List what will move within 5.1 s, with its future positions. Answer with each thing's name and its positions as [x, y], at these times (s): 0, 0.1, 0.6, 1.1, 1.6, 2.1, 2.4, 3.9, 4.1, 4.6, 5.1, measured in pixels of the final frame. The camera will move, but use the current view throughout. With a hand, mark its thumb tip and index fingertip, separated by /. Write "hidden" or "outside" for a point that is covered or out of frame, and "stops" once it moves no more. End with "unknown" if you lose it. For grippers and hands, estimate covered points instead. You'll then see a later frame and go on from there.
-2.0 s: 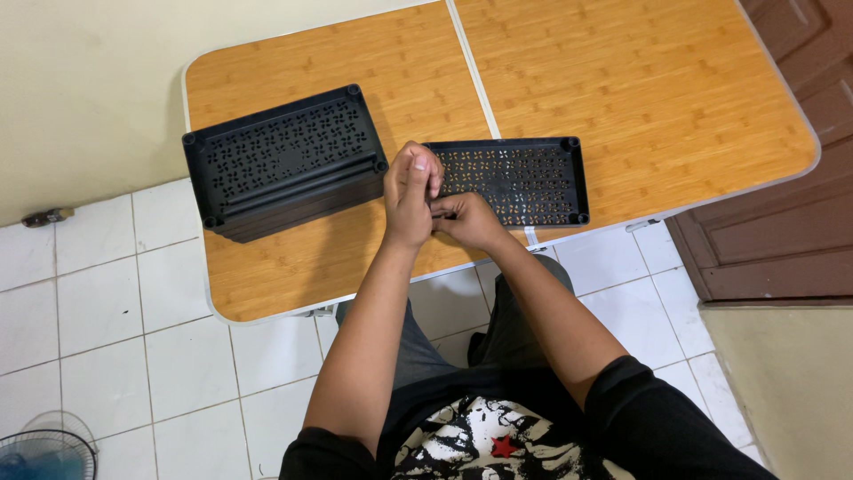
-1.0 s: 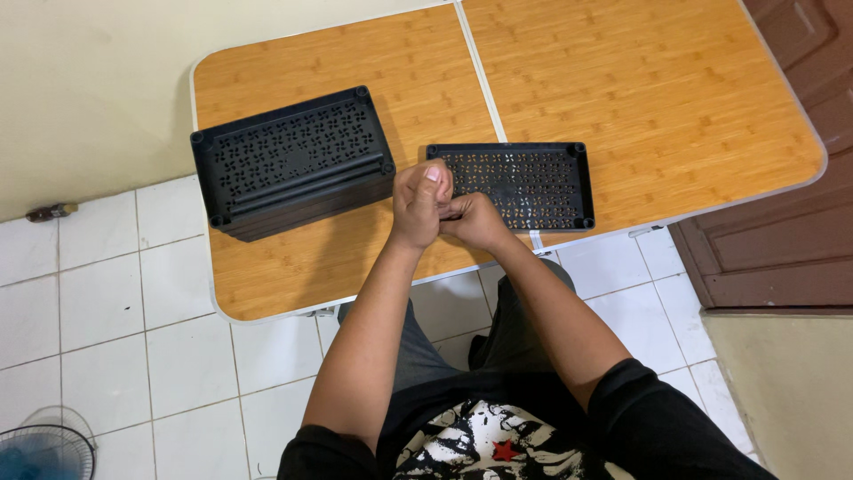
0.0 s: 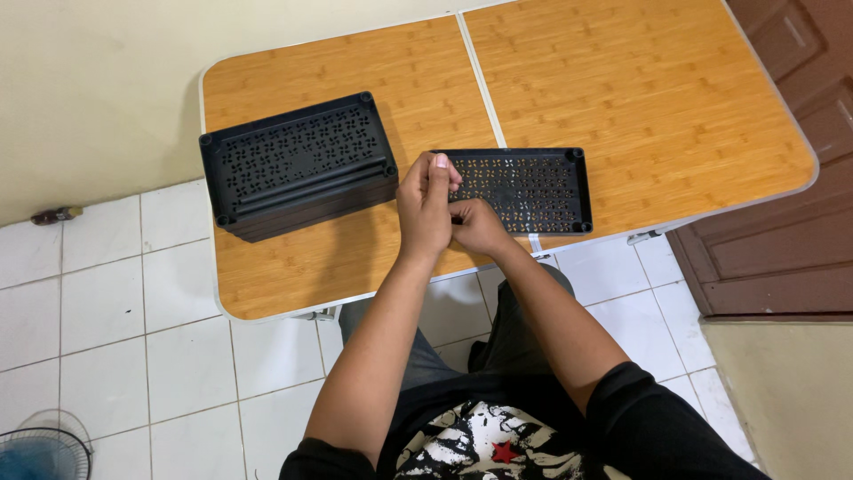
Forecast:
black perforated plastic tray: [512, 191] [511, 190] [510, 194] [512, 196] [511, 194] [509, 191] [510, 195] [514, 187] [503, 181] [486, 168] [496, 160]
black plastic tube: hidden hidden [434, 183] [436, 183] [438, 182] [436, 192] [436, 191] [468, 224] [484, 230] [549, 218] [581, 200]
left hand: [442, 158]/[453, 180] [438, 164]/[451, 182] [463, 175]/[438, 201] [461, 190]/[436, 201] [468, 185]/[440, 198] [468, 195]/[448, 195] [462, 193]/[443, 205] [429, 237]/[446, 212] [438, 241]/[447, 226] [450, 249]/[469, 238] [455, 247]/[475, 228]
right hand: [445, 229]/[441, 227] [444, 229]/[443, 228] [441, 228]/[446, 230] [438, 234]/[437, 226] [439, 229]/[444, 227] [440, 225]/[442, 220] [440, 230]/[443, 222] [478, 256]/[474, 252] [490, 257]/[487, 251] [540, 234]/[526, 230] [541, 197]/[538, 204]

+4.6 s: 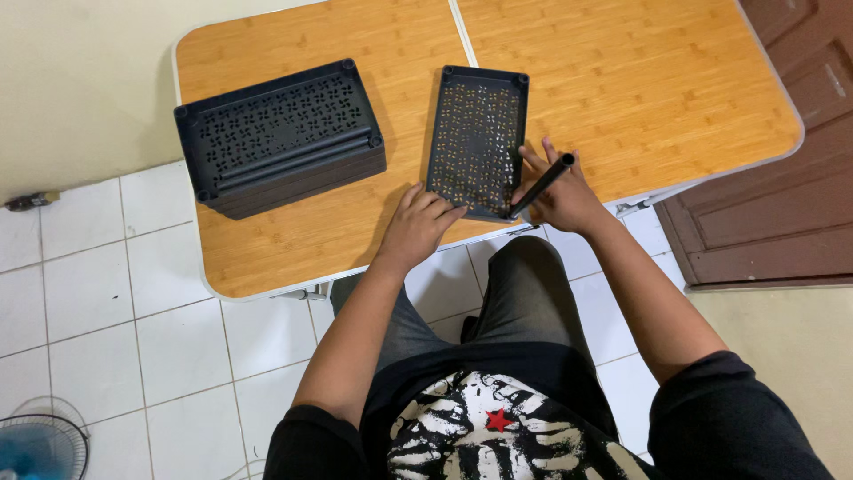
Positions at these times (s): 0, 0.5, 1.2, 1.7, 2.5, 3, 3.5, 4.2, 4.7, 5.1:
black plastic tube: [541, 187] [573, 165] [570, 176] stops
black plastic tube: [293, 153] [293, 153] [293, 153] [293, 153] [293, 153] [293, 153] [293, 153] [292, 157] [285, 147] [296, 130]
left hand: [442, 221]/[461, 210] [448, 219]/[467, 199] [458, 229]/[452, 186] [452, 232]/[438, 185] [427, 245]/[401, 198] [363, 222]/[328, 179] [281, 181]/[250, 152] [231, 171]/[228, 171] [219, 161]/[210, 155] [241, 126]/[211, 115]
right hand: [531, 206]/[518, 203] [533, 169]/[529, 176] [563, 184]/[551, 164] [558, 199]/[560, 173] [509, 242]/[531, 209] [451, 201]/[466, 160] [372, 167]/[374, 128] [343, 141]/[336, 131] [343, 134]/[338, 128] [372, 120]/[370, 120]

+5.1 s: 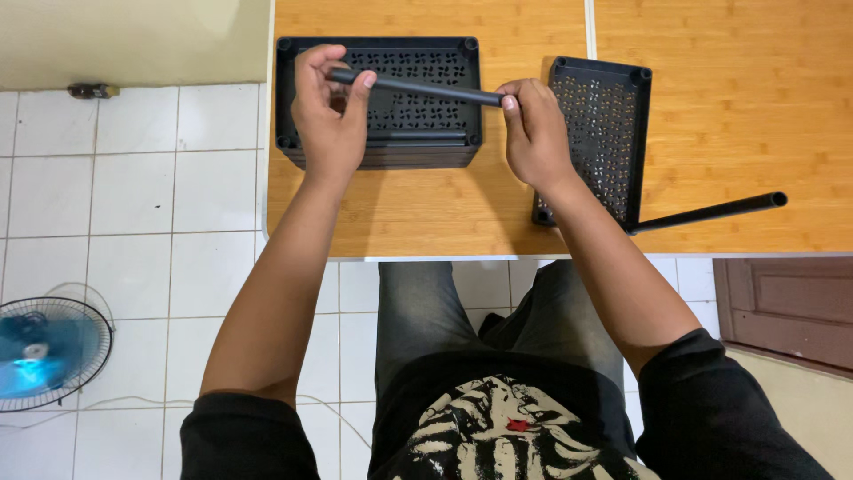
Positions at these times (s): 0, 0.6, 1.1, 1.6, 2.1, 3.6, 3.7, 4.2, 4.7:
black perforated plastic tray: [593, 144] [593, 144] [593, 144] [588, 145] [588, 147] [583, 152] stops
black plastic tube: [417, 88] [508, 108] [556, 163] [550, 184] [552, 188] [580, 203] stops
left hand: [373, 73]/[345, 53] [508, 101]/[503, 81] [574, 179]/[576, 164] [573, 196]/[576, 182] [575, 204]/[578, 185] [593, 212]/[584, 197] [588, 212]/[579, 195] [588, 202]/[608, 175] [618, 213]/[592, 211]
right hand: [507, 97]/[502, 96] [553, 159]/[552, 148] [560, 200]/[564, 186] [541, 226]/[557, 198] [545, 224]/[555, 210] [552, 223]/[549, 214] stops

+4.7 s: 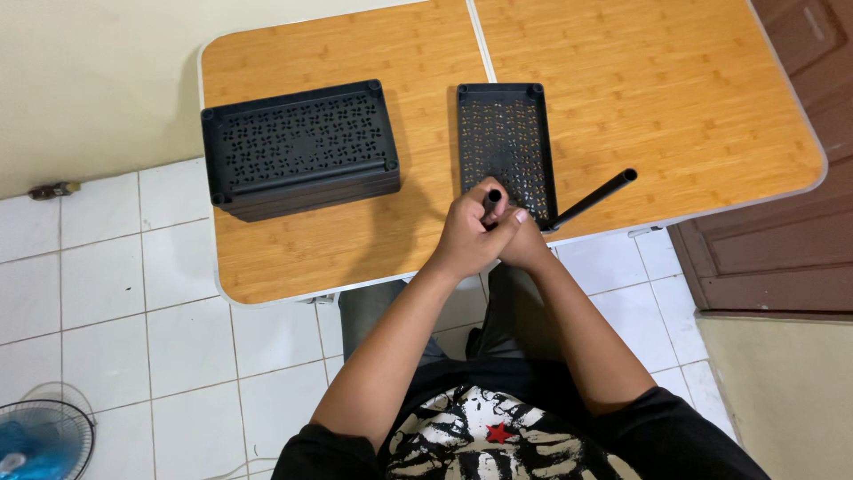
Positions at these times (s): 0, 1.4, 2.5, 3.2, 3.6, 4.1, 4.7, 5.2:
black perforated plastic tray: [507, 157] [512, 154] [530, 153] [528, 145] [525, 148] [519, 137] [523, 132] [545, 136]
black plastic tube: [489, 205] [498, 194] [497, 192] [498, 193] [500, 191] [496, 176] [492, 160] [493, 162]
left hand: [522, 212]/[498, 215] [523, 201]/[492, 208] [524, 202]/[492, 206] [517, 217]/[486, 204] [531, 199]/[500, 203] [529, 175]/[507, 181] [516, 155]/[495, 175] [519, 155]/[499, 176]
right hand: [482, 229]/[483, 225] [485, 235]/[488, 220] [488, 233]/[488, 222] [483, 233]/[489, 223] [488, 228]/[488, 220] [482, 218]/[482, 209] [486, 211]/[489, 199] [487, 212]/[489, 204]

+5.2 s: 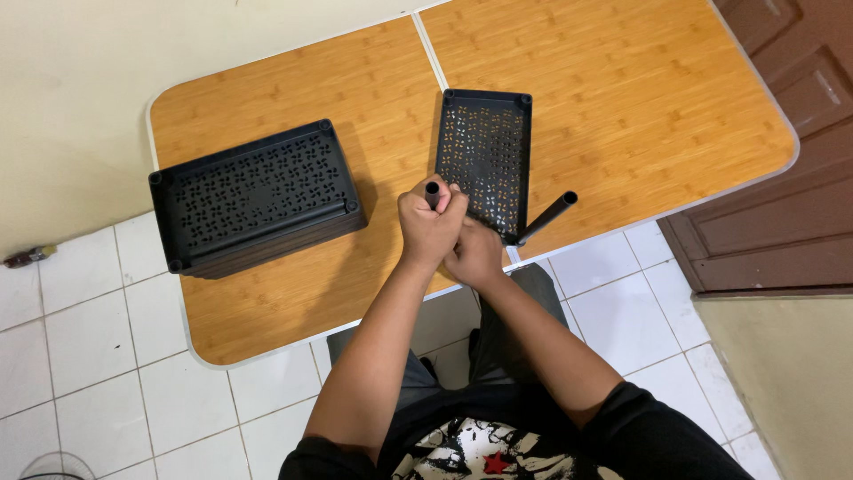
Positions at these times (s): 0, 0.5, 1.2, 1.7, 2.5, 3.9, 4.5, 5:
black perforated plastic tray: [482, 165] [460, 159] stops
black plastic tube: [433, 199] [435, 203] [434, 199] [435, 198] [432, 213] [431, 208] [431, 207] [439, 216]
left hand: [459, 188]/[440, 212] [460, 197]/[439, 218] [458, 205]/[431, 214] [459, 208]/[431, 214] [463, 210]/[442, 195] [453, 213]/[428, 224] [467, 215]/[439, 196] [466, 207]/[447, 226]

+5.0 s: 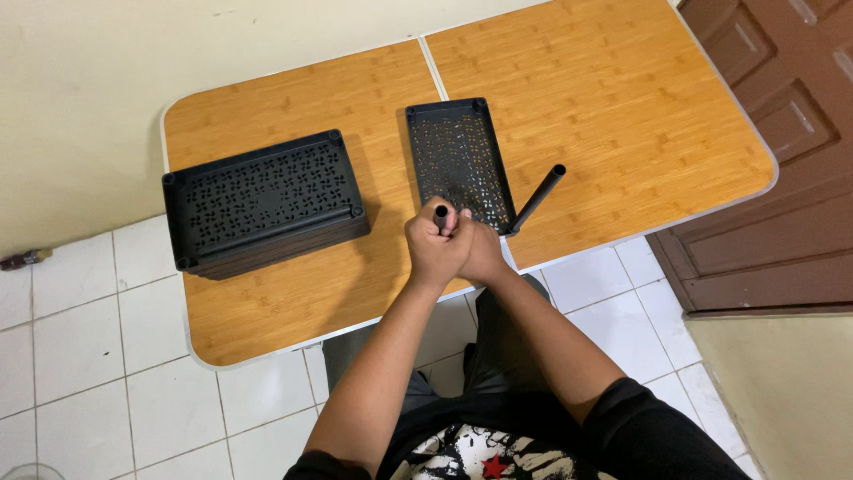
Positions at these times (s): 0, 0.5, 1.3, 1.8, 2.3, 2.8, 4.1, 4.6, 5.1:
black plastic tube: [441, 220] [437, 211] [434, 211] [433, 214] [436, 207] stops
left hand: [467, 212]/[449, 230] [461, 221]/[433, 226] [466, 213]/[446, 199] [462, 204]/[440, 227] [462, 220]/[434, 223] [464, 216]/[446, 203] [460, 210]/[438, 226] stops

